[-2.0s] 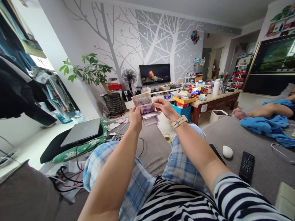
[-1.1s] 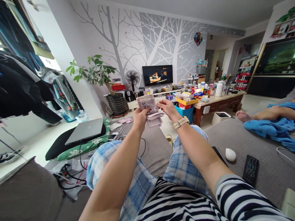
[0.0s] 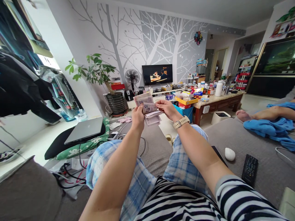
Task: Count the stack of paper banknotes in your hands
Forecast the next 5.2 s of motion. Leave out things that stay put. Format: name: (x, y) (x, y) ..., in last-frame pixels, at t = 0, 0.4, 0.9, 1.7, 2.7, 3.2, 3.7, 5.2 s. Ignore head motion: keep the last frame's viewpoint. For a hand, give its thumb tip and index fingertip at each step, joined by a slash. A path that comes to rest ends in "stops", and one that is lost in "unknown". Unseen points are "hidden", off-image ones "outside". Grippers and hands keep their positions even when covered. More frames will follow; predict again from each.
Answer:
left hand: (143, 104)/(145, 105) (144, 105)/(145, 105) (144, 104)/(145, 104) (149, 107)/(148, 105) (144, 105)/(145, 106) (144, 105)/(145, 106) (145, 105)/(146, 104) (147, 105)/(149, 106)

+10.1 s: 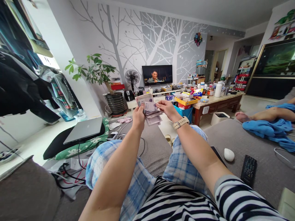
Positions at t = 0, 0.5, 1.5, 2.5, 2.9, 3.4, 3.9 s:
left hand: (144, 104)/(146, 105) (144, 104)/(146, 105) (144, 104)/(146, 105) (150, 107)/(152, 109) (150, 106)/(151, 105) (150, 107)/(150, 105) (146, 105)/(148, 104)

